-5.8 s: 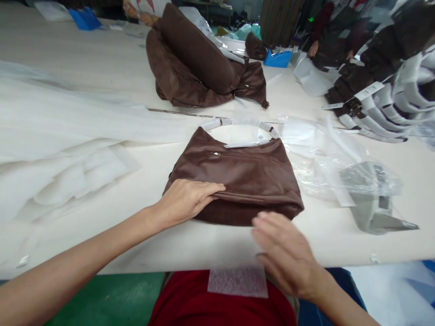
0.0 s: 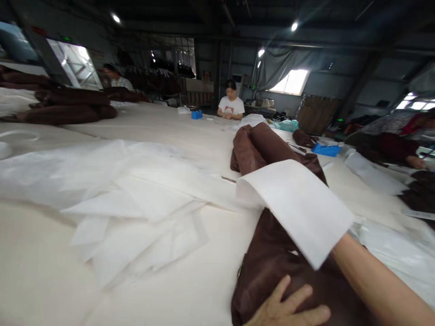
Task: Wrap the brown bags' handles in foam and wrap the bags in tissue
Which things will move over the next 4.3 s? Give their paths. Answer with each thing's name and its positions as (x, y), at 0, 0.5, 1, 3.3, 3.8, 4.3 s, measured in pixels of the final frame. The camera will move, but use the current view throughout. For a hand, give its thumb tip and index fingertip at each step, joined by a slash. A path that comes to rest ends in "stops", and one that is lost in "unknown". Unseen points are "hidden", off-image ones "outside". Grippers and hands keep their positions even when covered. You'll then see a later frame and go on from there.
white foam sheet: hidden (296, 197) outside outside outside outside

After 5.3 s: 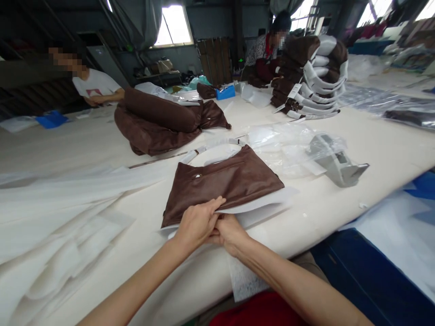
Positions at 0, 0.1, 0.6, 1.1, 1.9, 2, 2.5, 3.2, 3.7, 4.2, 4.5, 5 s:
brown leather handbag: (221, 186) (221, 186) (215, 192) stops
long translucent tissue strip: (246, 276) (246, 276) (246, 276) (246, 276) (212, 151) (213, 151) (202, 138) (219, 187) (222, 190) (232, 201) (224, 196) (225, 195)
left hand: (212, 210)/(224, 200) (213, 213)/(225, 202) (217, 220)/(229, 206) (221, 203)/(224, 192) (233, 238)/(236, 208) (231, 234)/(236, 208) (232, 235)/(235, 208) (234, 232)/(231, 209) (237, 232)/(231, 205) (237, 230)/(234, 205) (236, 232)/(233, 205) (226, 215)/(228, 211)
right hand: (203, 221)/(203, 218) (205, 220)/(203, 218) (241, 221)/(233, 210) (255, 221)/(238, 219) (224, 150)/(225, 149) (217, 143)/(220, 144) (209, 142)/(210, 145) (236, 195)/(221, 196) (243, 199)/(226, 199) (272, 260)/(248, 262) (255, 270)/(238, 270) (229, 195)/(242, 203)

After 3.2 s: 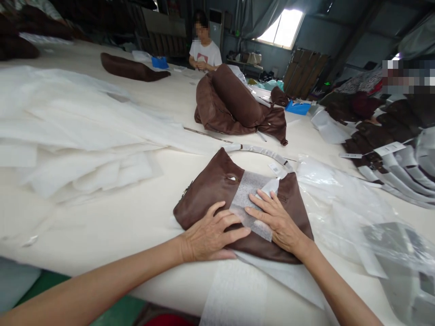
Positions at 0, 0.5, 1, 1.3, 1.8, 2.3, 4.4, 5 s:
long translucent tissue strip: (253, 204) (254, 210) (255, 226) (255, 221) (253, 216) (254, 213) (257, 210) (257, 210)
piece of clear tape: hidden hidden hidden hidden hidden hidden outside (296, 263)
left hand: (236, 256)/(248, 232) (239, 258)/(250, 226) (240, 258)/(252, 228) (238, 258)/(251, 228) (241, 236)/(243, 230) (237, 222)/(244, 211) (248, 230)/(261, 210) (255, 242)/(262, 214)
right hand: (260, 220)/(245, 210) (265, 231)/(248, 217) (258, 325)/(233, 304) outside/(223, 312) (255, 217)/(261, 233) (252, 211)/(257, 225) outside (301, 262)/(310, 283)

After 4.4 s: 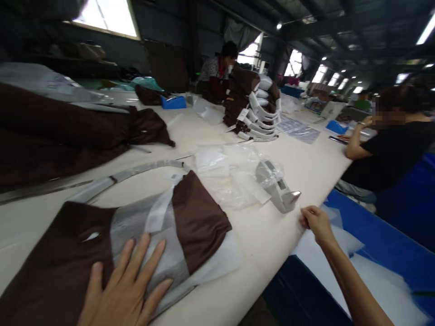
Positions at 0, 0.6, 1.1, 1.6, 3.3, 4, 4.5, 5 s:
piece of clear tape: (300, 220) (187, 289) (159, 239) (163, 247) (163, 247) hidden hidden hidden
piece of clear tape: hidden hidden hidden hidden (295, 192) (304, 230) (136, 278) (132, 252)
left hand: (161, 279)/(164, 243) (173, 285)/(165, 248) (175, 287)/(164, 248) (173, 288)/(162, 250) unknown
right hand: (298, 207)/(304, 217) (189, 283)/(206, 292) (171, 230)/(173, 233) (156, 226)/(170, 213) (296, 187)/(298, 189) (307, 214)/(310, 224) (144, 278)/(155, 283) (138, 250)/(144, 253)

